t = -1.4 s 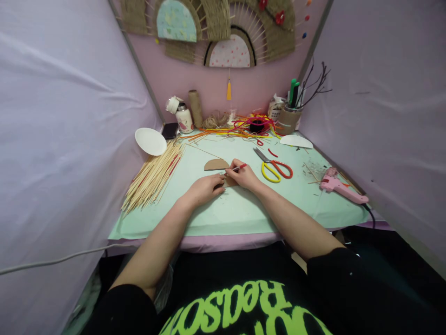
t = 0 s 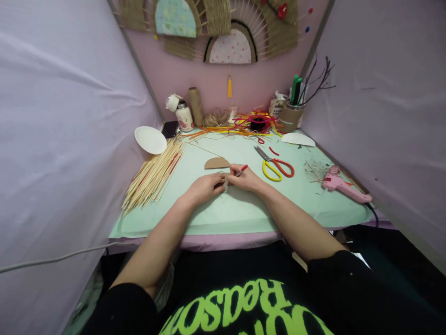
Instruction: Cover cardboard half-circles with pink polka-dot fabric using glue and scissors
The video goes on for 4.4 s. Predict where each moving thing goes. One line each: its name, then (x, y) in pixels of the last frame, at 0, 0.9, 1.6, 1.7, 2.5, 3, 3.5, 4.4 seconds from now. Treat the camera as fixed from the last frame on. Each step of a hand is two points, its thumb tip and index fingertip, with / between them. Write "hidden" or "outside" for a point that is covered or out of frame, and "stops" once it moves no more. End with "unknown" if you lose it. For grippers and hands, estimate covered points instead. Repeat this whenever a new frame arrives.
red and white pen: (239, 172) (242, 167) (240, 169) (240, 169) (236, 174) (235, 175) (230, 184) (232, 183)
brown cardboard half-circle: (227, 180) (229, 178) (228, 179) (228, 179) (225, 179) (221, 179) stops
left hand: (225, 187)/(226, 188) (222, 182)/(223, 174) (228, 196)/(226, 167) (230, 199)/(229, 167) (225, 198)/(225, 169) (222, 195)/(219, 167) (209, 184)/(214, 165) (206, 182)/(214, 168)
right hand: (228, 178)/(233, 178) (232, 164)/(231, 164) (232, 169)/(230, 166) (232, 168)/(230, 166) (230, 185)/(228, 173) (229, 186)/(225, 173) (221, 197)/(221, 182) (224, 197)/(226, 183)

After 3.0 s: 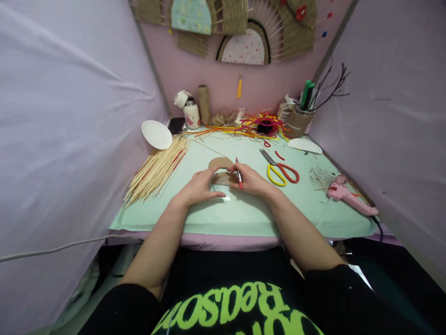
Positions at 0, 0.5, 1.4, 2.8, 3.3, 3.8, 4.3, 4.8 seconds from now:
red and white pen: (239, 176) (234, 185) (236, 184) hidden hidden (265, 153) (245, 163) (244, 161)
left hand: (225, 196)/(224, 167) (212, 183)/(219, 164) (209, 181)/(218, 168) (236, 196)/(232, 185) (240, 197)/(232, 186) (241, 196)/(233, 187) (235, 190)/(233, 185) (238, 191)/(237, 187)
right hand: (232, 187)/(229, 173) (223, 197)/(225, 182) (227, 197)/(229, 183) unknown

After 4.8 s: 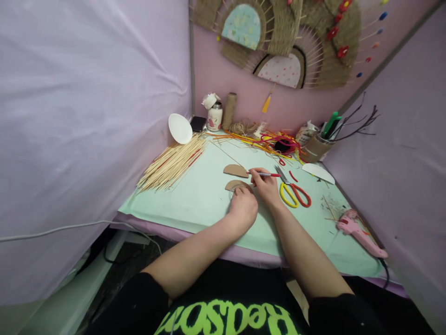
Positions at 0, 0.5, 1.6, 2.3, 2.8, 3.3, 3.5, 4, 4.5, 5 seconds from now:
red and white pen: (265, 174) (263, 175) (255, 178) stops
left hand: (251, 202)/(249, 197) (250, 201)/(245, 196) (251, 202)/(245, 193) (253, 204)/(246, 194) (251, 201)/(246, 193) (252, 203)/(247, 194) (251, 203)/(247, 193) (251, 201)/(245, 196) (254, 204)/(246, 191) (263, 211)/(248, 190)

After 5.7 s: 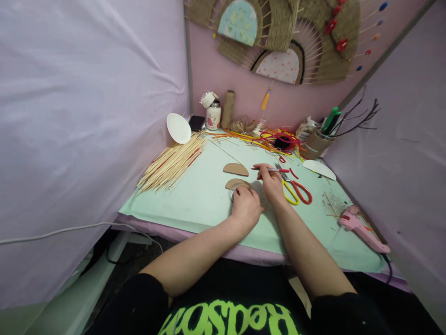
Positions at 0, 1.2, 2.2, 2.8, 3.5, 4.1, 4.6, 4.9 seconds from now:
red and white pen: (270, 170) (245, 169) (237, 173) (238, 172) (238, 172) (239, 171) (243, 169) (247, 170)
right hand: (262, 164)/(254, 167) (236, 173)/(237, 174) (233, 175)/(234, 178) (233, 175)/(234, 179) (233, 175)/(233, 179) (234, 174)/(235, 177) (237, 172)/(237, 175) (240, 171)/(240, 174)

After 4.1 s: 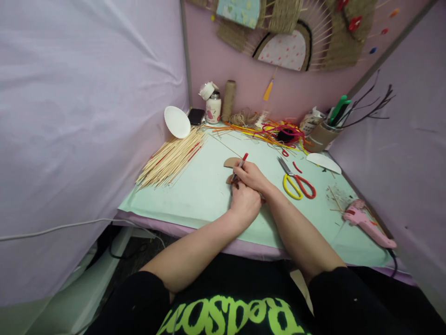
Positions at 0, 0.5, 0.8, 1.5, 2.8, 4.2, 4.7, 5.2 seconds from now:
red and white pen: (240, 166) (245, 164) (248, 164) (253, 162) (265, 156) (287, 167) (275, 185) (264, 185)
brown cardboard half-circle: (233, 180) (233, 180) (233, 180) (233, 180) (233, 180) (243, 183) stops
clear plastic protractor: hidden hidden hidden hidden hidden (271, 177) (259, 188) (249, 188)
left hand: (260, 197)/(252, 192) (261, 197)/(251, 190) (262, 199)/(249, 185) (263, 199)/(248, 185) (271, 216)/(265, 200) (241, 190)/(245, 171) stops
right hand: (235, 169)/(236, 172) (238, 167)/(238, 170) (241, 166)/(241, 168) (248, 165)/(247, 168) (260, 154)/(260, 159) (269, 186)/(269, 183) (260, 196)/(267, 191) (254, 199)/(254, 196)

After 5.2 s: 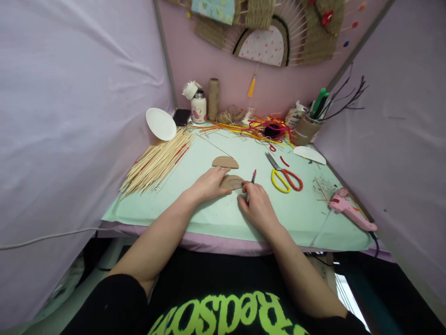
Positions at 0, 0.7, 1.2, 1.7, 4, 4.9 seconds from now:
clear plastic protractor: (238, 186) (237, 187) (238, 186) (238, 185) (238, 187) (236, 196)
left hand: (231, 192)/(231, 170) (235, 197)/(239, 192) (235, 197)/(239, 191) (235, 197)/(239, 188) unknown
right hand: (243, 197)/(243, 194) (242, 197)/(241, 195) (242, 196)/(241, 195) (241, 196)/(241, 195) (244, 208)/(243, 198) (239, 205)/(247, 202)

